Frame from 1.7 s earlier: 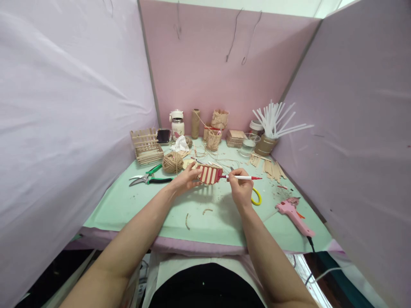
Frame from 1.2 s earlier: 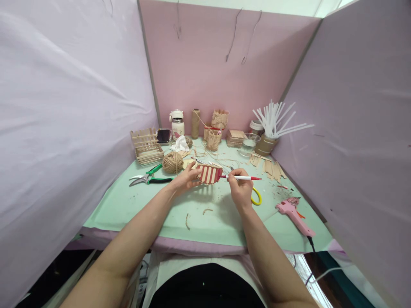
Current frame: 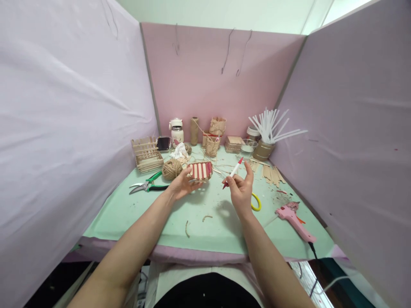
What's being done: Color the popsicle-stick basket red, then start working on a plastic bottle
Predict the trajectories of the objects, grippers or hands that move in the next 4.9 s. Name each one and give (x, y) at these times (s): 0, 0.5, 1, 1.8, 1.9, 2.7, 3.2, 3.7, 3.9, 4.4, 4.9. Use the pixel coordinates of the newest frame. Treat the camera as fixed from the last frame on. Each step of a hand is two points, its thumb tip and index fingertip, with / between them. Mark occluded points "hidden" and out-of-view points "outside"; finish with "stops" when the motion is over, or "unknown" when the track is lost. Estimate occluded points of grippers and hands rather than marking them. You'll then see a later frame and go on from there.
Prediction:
red-striped popsicle-stick basket: (200, 171) (202, 173) (206, 177) (208, 180) stops
white marker with red tips: (234, 172) (243, 178) (235, 185) stops
left hand: (195, 167)/(198, 166) (197, 169)/(196, 167) (202, 173)/(197, 166) (205, 176)/(202, 169) stops
right hand: (228, 175)/(238, 163) (237, 175)/(236, 175) (225, 180)/(222, 180) stops

